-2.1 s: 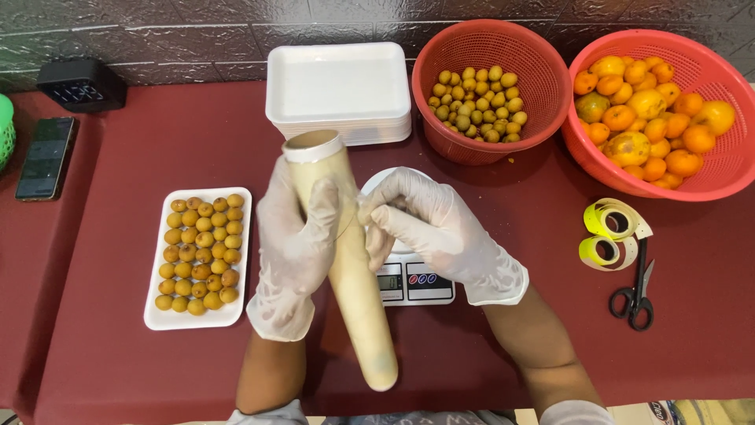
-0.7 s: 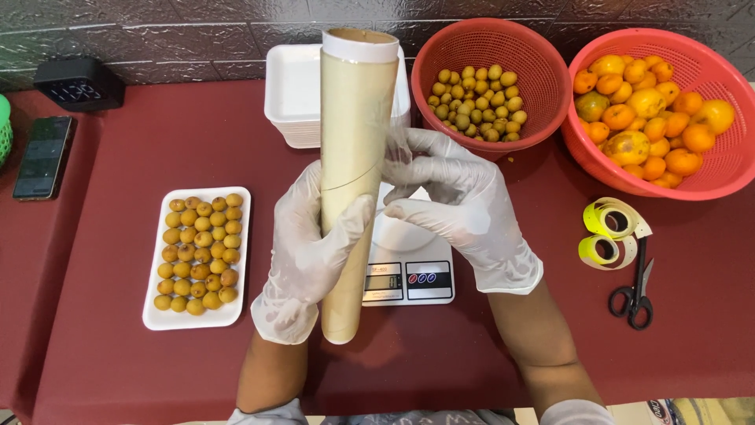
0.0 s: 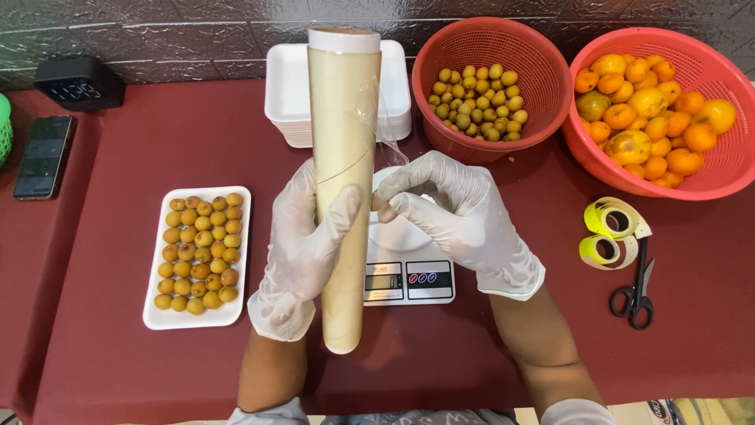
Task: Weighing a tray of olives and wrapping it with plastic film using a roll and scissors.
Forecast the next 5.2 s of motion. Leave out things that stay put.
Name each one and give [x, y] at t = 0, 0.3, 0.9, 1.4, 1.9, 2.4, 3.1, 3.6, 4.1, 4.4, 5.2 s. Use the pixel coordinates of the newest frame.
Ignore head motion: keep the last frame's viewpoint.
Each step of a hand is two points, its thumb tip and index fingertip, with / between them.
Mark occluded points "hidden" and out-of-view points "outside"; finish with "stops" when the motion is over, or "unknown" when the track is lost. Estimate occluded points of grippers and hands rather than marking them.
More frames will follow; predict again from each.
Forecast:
roll of clear plastic cling film: [343, 189] [342, 187] [325, 175] [316, 172] [309, 173] [313, 176] [301, 169] [288, 174] [294, 173] [291, 172] [258, 173]
left hand: [354, 188]/[357, 169] [354, 188]/[354, 168] [340, 185]/[338, 161] [336, 186]/[329, 152] [321, 168]/[320, 179] [325, 170]/[321, 183] [320, 170]/[323, 167] [300, 166]/[303, 156] [290, 164]/[289, 143] [288, 160]/[286, 133] [260, 172]/[245, 131]
right hand: [394, 202]/[387, 196] [394, 200]/[388, 191] [375, 220]/[373, 173] [370, 222]/[365, 208] [356, 215]/[350, 206] [364, 211]/[353, 207] [358, 242]/[345, 208] [362, 237]/[352, 228] [365, 228]/[351, 226] [363, 221]/[345, 221] [349, 255]/[339, 250]

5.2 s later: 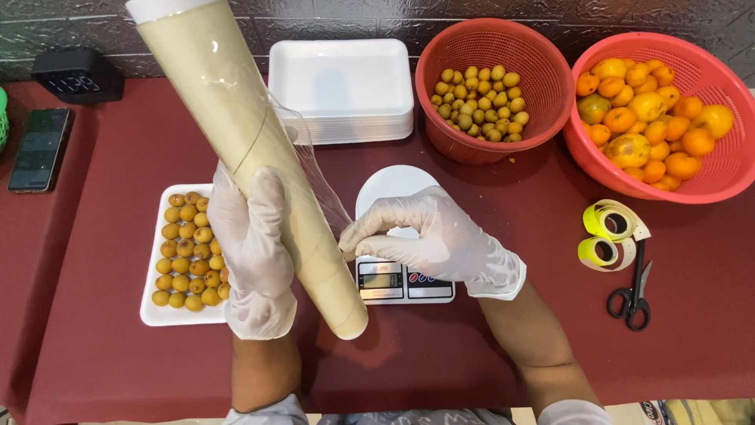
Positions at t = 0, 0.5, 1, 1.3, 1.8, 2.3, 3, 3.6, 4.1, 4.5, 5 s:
roll of clear plastic cling film: [264, 169] [264, 169] [249, 151] [247, 139] [296, 116] [301, 128] [308, 137] [281, 142] stops
left hand: [267, 168]/[252, 127] [266, 163]/[254, 124] [277, 147]/[264, 113] [272, 149]/[260, 113] [340, 159]/[331, 128] [290, 153]/[317, 150] [297, 149]/[332, 153] [270, 142]/[322, 145] [250, 140]/[316, 145] [238, 138]/[313, 143] [260, 140]/[310, 134]
right hand: [354, 253]/[344, 248] [358, 248]/[349, 250] [345, 256]/[337, 213] [347, 226]/[344, 189] [373, 202]/[381, 170] [360, 206]/[361, 191] [361, 207]/[357, 204] [353, 245]/[341, 195] [355, 232]/[347, 218] [352, 232]/[346, 227] [359, 227]/[349, 229]

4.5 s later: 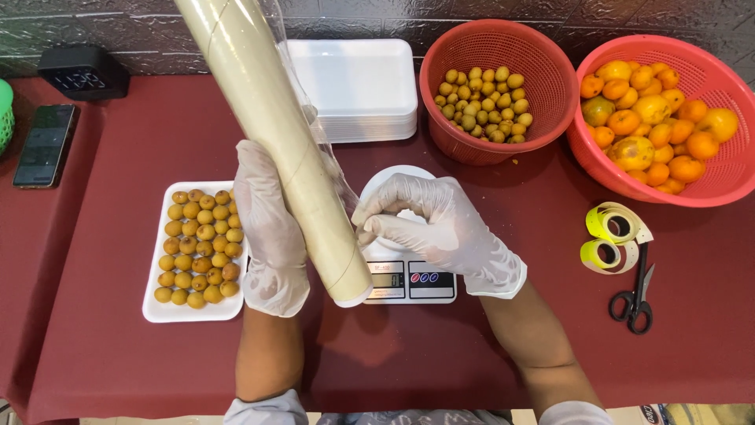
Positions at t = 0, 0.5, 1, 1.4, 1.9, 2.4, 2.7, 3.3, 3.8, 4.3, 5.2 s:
roll of clear plastic cling film: [283, 142] [285, 141] [266, 121] [326, 107] [431, 133] [406, 132] [399, 135] [371, 140] [358, 146] [390, 154] [416, 118]
left hand: [246, 134]/[320, 140] [268, 136]/[317, 132] [285, 155]/[264, 132] [330, 190]/[295, 122] [388, 223]/[365, 150] [369, 208]/[337, 136] [368, 214]/[331, 140] [344, 201]/[294, 141] [341, 215]/[314, 145] [362, 227]/[337, 152] [402, 198]/[330, 130]
right hand: [357, 230]/[351, 225] [364, 225]/[354, 227] [364, 220]/[354, 217] [362, 230]/[353, 222] [503, 160]/[472, 95] [467, 144]/[472, 135] [474, 142]/[476, 105] [513, 125]/[493, 124] [501, 135]/[488, 130] [524, 136]/[521, 126] [489, 175]/[429, 103]

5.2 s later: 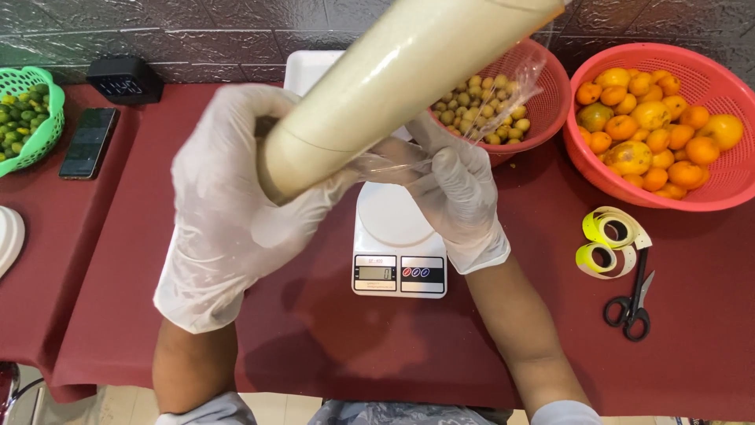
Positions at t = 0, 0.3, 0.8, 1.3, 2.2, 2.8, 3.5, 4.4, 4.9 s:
roll of clear plastic cling film: [363, 100] [339, 90] [378, 90] [348, 73] [339, 82] [405, 113] [329, 165] [367, 227] [355, 231]
left hand: [355, 171]/[289, 108] [355, 163]/[273, 92] [383, 177]/[354, 84] [376, 143]/[340, 67] [372, 139]/[297, 38] [402, 192]/[368, 114] [336, 181]/[337, 152] [372, 221]/[380, 220] [375, 226]/[371, 228]
right hand: [442, 157]/[397, 97] [442, 158]/[415, 113] [348, 211]/[353, 146] [348, 182]/[361, 196] [356, 213]/[341, 170] [413, 174]/[382, 111] [399, 149]/[373, 113] [448, 203]/[423, 176] [460, 204]/[436, 180]

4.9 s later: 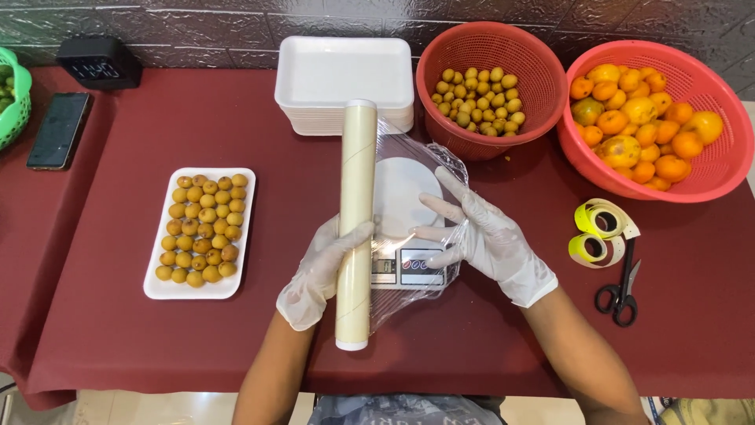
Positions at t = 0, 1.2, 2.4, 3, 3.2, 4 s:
roll of clear plastic cling film: [356, 224] [334, 213] [337, 206] [333, 227] stops
left hand: [378, 219]/[372, 221] [361, 212]/[347, 212] [350, 190]/[339, 205] [354, 214]/[332, 217] [357, 215]/[328, 214] [349, 214]/[329, 212]
right hand: [465, 197]/[439, 172] [483, 183]/[462, 165] [495, 176]/[483, 156] [492, 190]/[477, 176] [485, 192]/[468, 183] [469, 185]/[453, 172]

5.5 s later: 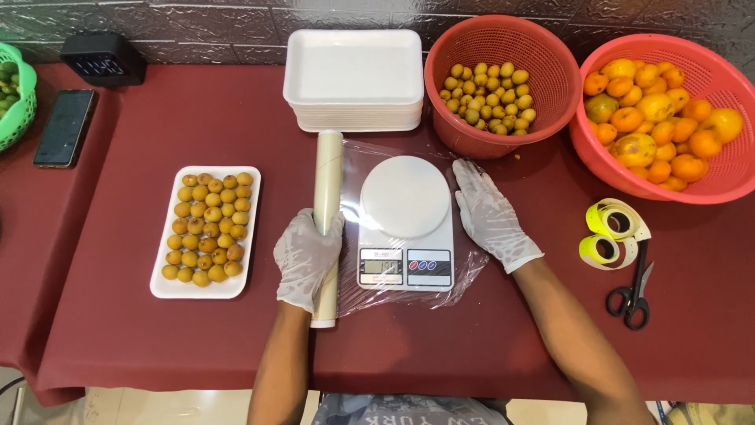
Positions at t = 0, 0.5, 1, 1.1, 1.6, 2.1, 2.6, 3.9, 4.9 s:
roll of clear plastic cling film: [326, 228] [317, 228] [311, 226] [307, 227] [294, 225] [289, 224] [287, 226] stops
left hand: [341, 218]/[319, 221] [335, 218]/[305, 221] [319, 211]/[302, 223] [321, 207]/[299, 221] [319, 212]/[290, 220] [313, 207]/[293, 215] [310, 214]/[276, 217] [323, 275]/[293, 246] [269, 313]/[251, 284]
right hand: [457, 194]/[454, 162] [457, 192]/[453, 163] [457, 192]/[453, 163] [456, 193]/[452, 164] [452, 190]/[451, 162] [454, 191]/[452, 162] [455, 192]/[452, 163] [469, 284]/[461, 273] [492, 268]/[479, 254]

